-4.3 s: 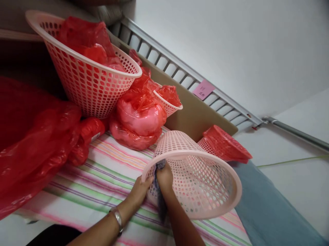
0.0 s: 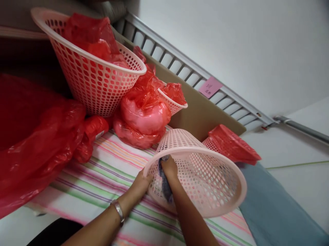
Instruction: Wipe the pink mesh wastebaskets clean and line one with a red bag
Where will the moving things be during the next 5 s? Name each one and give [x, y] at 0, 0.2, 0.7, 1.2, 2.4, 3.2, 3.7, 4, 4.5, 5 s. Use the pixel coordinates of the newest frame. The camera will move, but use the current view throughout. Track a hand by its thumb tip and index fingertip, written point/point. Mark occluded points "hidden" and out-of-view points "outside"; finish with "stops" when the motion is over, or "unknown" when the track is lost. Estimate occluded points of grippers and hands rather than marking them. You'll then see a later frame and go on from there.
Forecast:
grey-purple cleaning cloth: [164, 178] [155, 186] [165, 179] [165, 179] [166, 176] [163, 178] [163, 179] [159, 188] [163, 178] [167, 169]
left hand: [156, 174]/[157, 166] [155, 175]/[156, 164] [157, 183]/[162, 175] [155, 172]/[157, 161] [157, 172]/[157, 160] [155, 181]/[160, 177] [157, 187]/[162, 173] [157, 188]/[161, 176] [158, 190]/[164, 176] [160, 190]/[163, 169]
right hand: [163, 160]/[164, 156] [156, 184]/[157, 174] [164, 153]/[165, 153] [164, 159]/[165, 156] [164, 151]/[166, 150] [162, 152]/[163, 152] [164, 157]/[163, 156] [160, 190]/[161, 181] unknown

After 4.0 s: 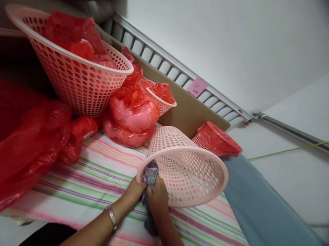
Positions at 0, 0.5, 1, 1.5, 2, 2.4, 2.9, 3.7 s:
pink mesh wastebasket: [180, 166] [184, 165] [182, 165] [183, 169] [183, 167] [179, 174] [178, 204] [168, 199]
grey-purple cleaning cloth: [150, 184] [155, 174] [159, 165] [159, 177] [152, 169] [152, 182] [163, 216] [154, 207]
left hand: [147, 184]/[152, 172] [149, 185]/[155, 173] [150, 185]/[154, 165] [148, 186]/[155, 174] [149, 186]/[154, 169] [153, 191]/[154, 174] [156, 242]/[149, 208] [144, 227]/[135, 198]

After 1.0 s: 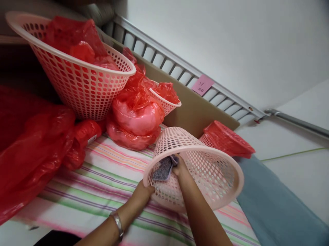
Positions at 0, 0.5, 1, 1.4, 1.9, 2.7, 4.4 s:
pink mesh wastebasket: [190, 169] [191, 174] [191, 171] [186, 179] [187, 213] [176, 206] [169, 200]
grey-purple cleaning cloth: [164, 169] [165, 181] [158, 172] [158, 187] [171, 225] [161, 215] [154, 183]
left hand: [157, 191]/[159, 169] [155, 192]/[161, 178] [155, 191]/[160, 174] [160, 197]/[160, 179] outside/[156, 216] [152, 238]/[140, 205] [144, 233]/[138, 204]
right hand: [170, 151]/[167, 150] [164, 166]/[167, 159] [161, 157]/[161, 154] [160, 193]/[159, 178] [179, 217]/[178, 197] [163, 221]/[165, 193] [164, 168]/[166, 157]

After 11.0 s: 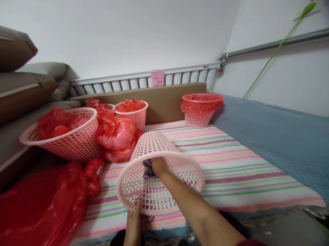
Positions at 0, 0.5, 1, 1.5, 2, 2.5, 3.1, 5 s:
pink mesh wastebasket: [159, 174] [172, 179] [176, 172] [172, 174] [168, 174] [162, 173] [162, 175] [160, 174]
grey-purple cleaning cloth: [149, 168] [157, 213] [154, 175] [153, 199] [150, 182] [150, 168] [149, 199] [146, 172]
left hand: [143, 195]/[143, 194] [147, 204]/[149, 197] [151, 202]/[154, 201] [150, 203]/[153, 199] [153, 202]/[152, 198] [142, 198]/[143, 196] [145, 200]/[147, 200] [143, 201]/[142, 191]
right hand: [153, 159]/[150, 155] [164, 212]/[155, 199] [153, 160]/[151, 154] [160, 198]/[154, 188] [155, 175]/[151, 170] [154, 159]/[151, 153] [156, 198]/[150, 188] [148, 167]/[146, 160]

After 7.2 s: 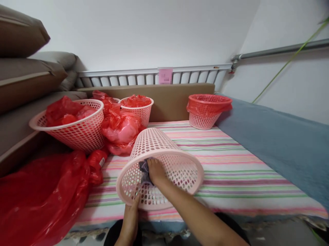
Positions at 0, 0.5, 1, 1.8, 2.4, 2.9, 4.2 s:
pink mesh wastebasket: [159, 169] [159, 168] [161, 168] [159, 167] [175, 175] [171, 174] [166, 170]
grey-purple cleaning cloth: [144, 172] [145, 171] [148, 195] [154, 194] [157, 193] [156, 168] [151, 165]
left hand: [137, 184]/[137, 180] [139, 190]/[139, 184] [141, 192]/[142, 184] [142, 191]/[138, 184] [160, 206]/[154, 195] [154, 199]/[152, 194] [146, 195]/[148, 196]
right hand: [150, 165]/[146, 163] [150, 170]/[147, 165] [156, 192]/[150, 184] unknown

